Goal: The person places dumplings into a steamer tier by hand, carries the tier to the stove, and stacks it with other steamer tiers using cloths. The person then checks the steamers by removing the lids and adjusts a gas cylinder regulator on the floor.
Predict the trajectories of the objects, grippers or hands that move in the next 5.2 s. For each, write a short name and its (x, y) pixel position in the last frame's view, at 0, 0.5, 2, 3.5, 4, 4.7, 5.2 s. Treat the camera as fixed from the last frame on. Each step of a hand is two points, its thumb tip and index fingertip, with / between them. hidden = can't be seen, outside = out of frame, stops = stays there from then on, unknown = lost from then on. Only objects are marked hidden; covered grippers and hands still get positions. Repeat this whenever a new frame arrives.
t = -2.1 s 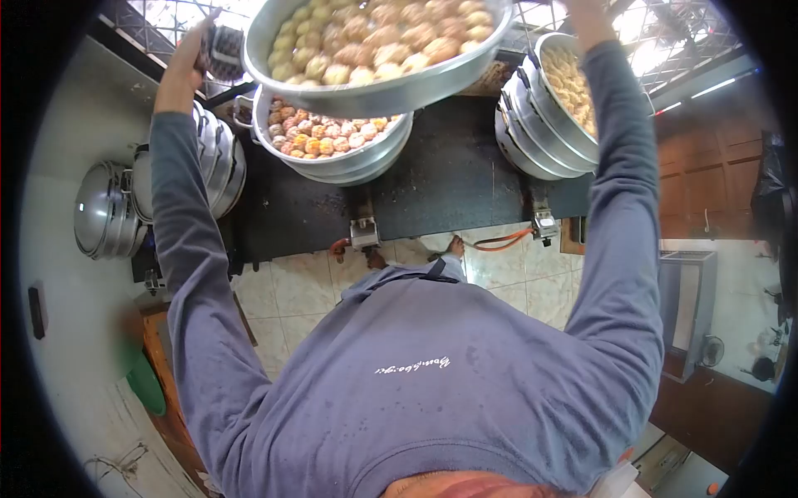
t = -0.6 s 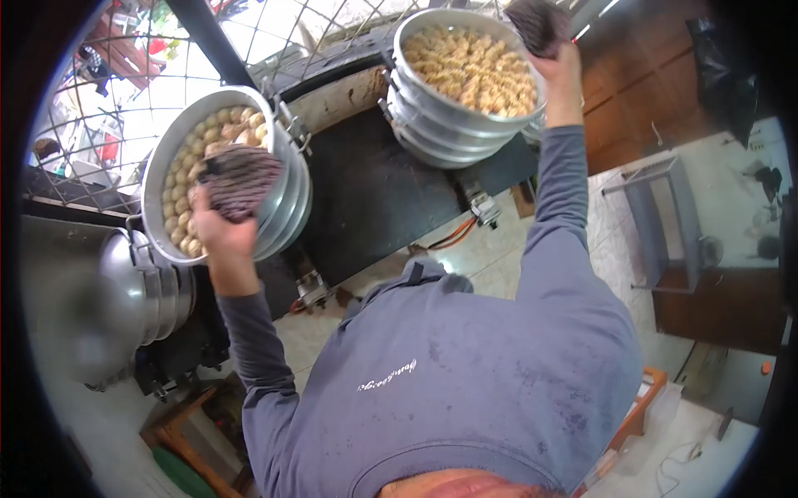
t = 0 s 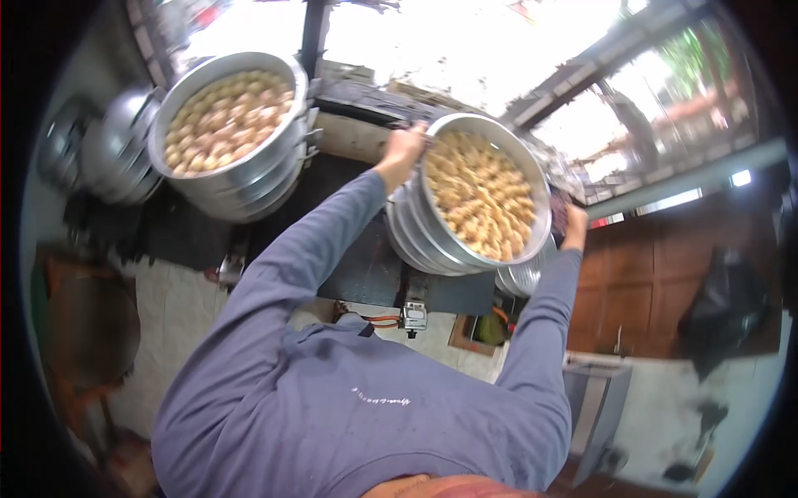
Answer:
steamer tier of long yellow dumplings: (481, 190) (369, 121) (213, 89) stops
dark knitted pot holder: (415, 134) (206, 58) (52, 159) (82, 144) (52, 150) (46, 257) (121, 288)
dark knitted pot holder: (560, 212) (577, 106) (274, 121) (149, 140) (111, 142) (140, 363) (350, 453)
steamer tiers with black-handled lid: (122, 143) (122, 143) (122, 143) (112, 135) (77, 145) (84, 310) (223, 396)
left hand: (422, 120)/(424, 132) outside/(232, 11) unknown
right hand: (563, 200)/(562, 204) (578, 81)/(579, 83) (263, 122)/(287, 98) (149, 123)/(151, 124) (113, 135)/(110, 136) (140, 356)/(138, 353) (365, 450)/(353, 444)

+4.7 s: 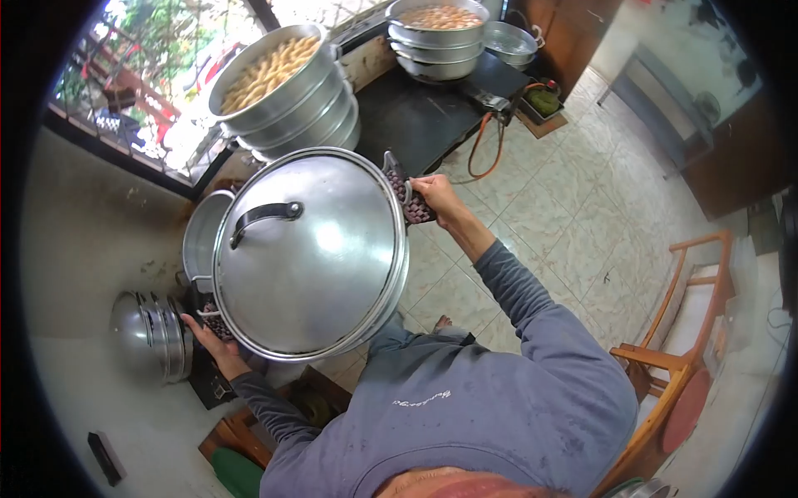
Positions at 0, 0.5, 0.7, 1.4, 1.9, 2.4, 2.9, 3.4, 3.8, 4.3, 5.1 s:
dark knitted pot holder: (214, 322) (347, 135) (384, 69) (412, 0) (387, 9) (378, 12) (391, 22) (541, 242) (610, 325) (500, 399) (434, 437)
dark knitted pot holder: (410, 197) (553, 82) (559, 36) outside outside outside (518, 133) (512, 132) (507, 125) (385, 279) (115, 343)
steamer tiers with black-handled lid: (311, 254) (467, 99) (488, 46) outside outside stops
left hand: (184, 316)/(210, 298) (315, 115)/(346, 111) (356, 44)/(379, 54) outside outside/(381, 3) (369, 3)/(373, 7) (384, 17)/(379, 16) (533, 249)/(529, 245) (602, 342)/(604, 338) (498, 413)/(499, 410) (390, 433)/(397, 425)
right hand: (406, 178)/(401, 190) (551, 68)/(546, 74) (556, 23)/(551, 27) outside outside outside (510, 124)/(511, 126) (504, 121)/(503, 126) (508, 114)/(500, 121) (375, 268)/(368, 281) (114, 339)/(112, 333)

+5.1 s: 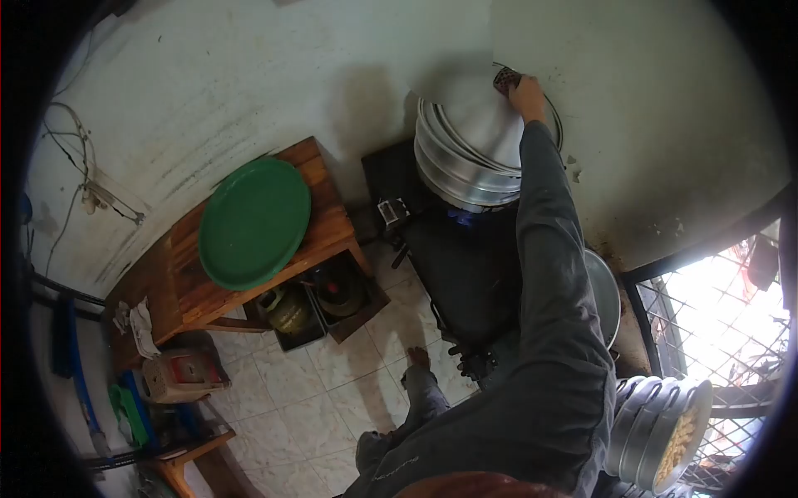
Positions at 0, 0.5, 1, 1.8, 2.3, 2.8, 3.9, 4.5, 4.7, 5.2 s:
dark knitted pot holder: (309, 458) (299, 441) (418, 467) (510, 483) (507, 479) (504, 475) (152, 304) (158, 288) stops
dark knitted pot holder: (506, 81) hidden hidden (710, 446) hidden hidden hidden hidden hidden hidden
domed metal steamer lid: (493, 106) (566, 131) (711, 452) (686, 432) hidden hidden (674, 455) stops
green gas cylinder with regulator: (287, 308) (287, 308) (287, 308) (287, 308) (287, 308) (287, 308) (287, 308) (287, 308) (286, 313) (293, 329)
left hand: (325, 455)/(332, 458) (295, 433)/(294, 433) (450, 486)/(448, 484) (525, 471)/(525, 475) unknown
right hand: (515, 83)/(523, 79) (616, 73)/(622, 80) unknown

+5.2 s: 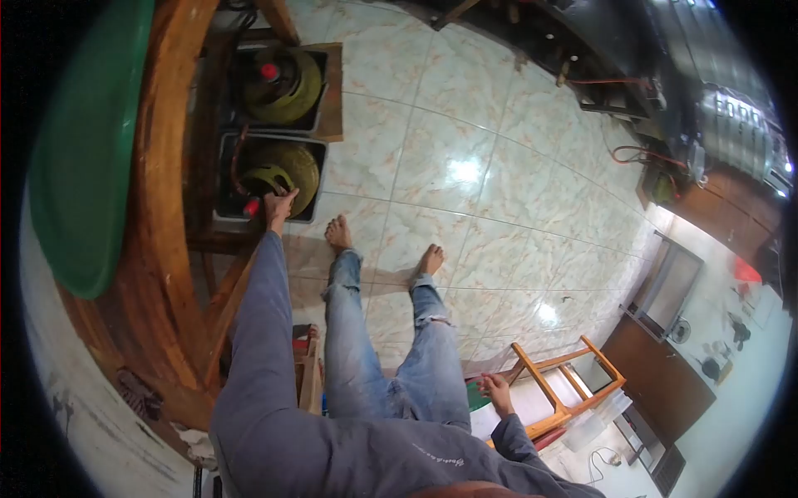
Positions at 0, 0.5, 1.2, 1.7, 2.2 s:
green gas cylinder with regulator: (277, 178) (259, 181) (280, 176) (266, 180) (267, 182)
left hand: (295, 190)/(284, 193) (275, 190)/(264, 192) (333, 185)/(323, 186) (309, 169)/(294, 175) (316, 166)/(310, 166)
right hand: (486, 378)/(482, 375) (476, 386)/(472, 384) (505, 359)/(501, 357) (498, 365)/(496, 362) (485, 359)/(483, 355)

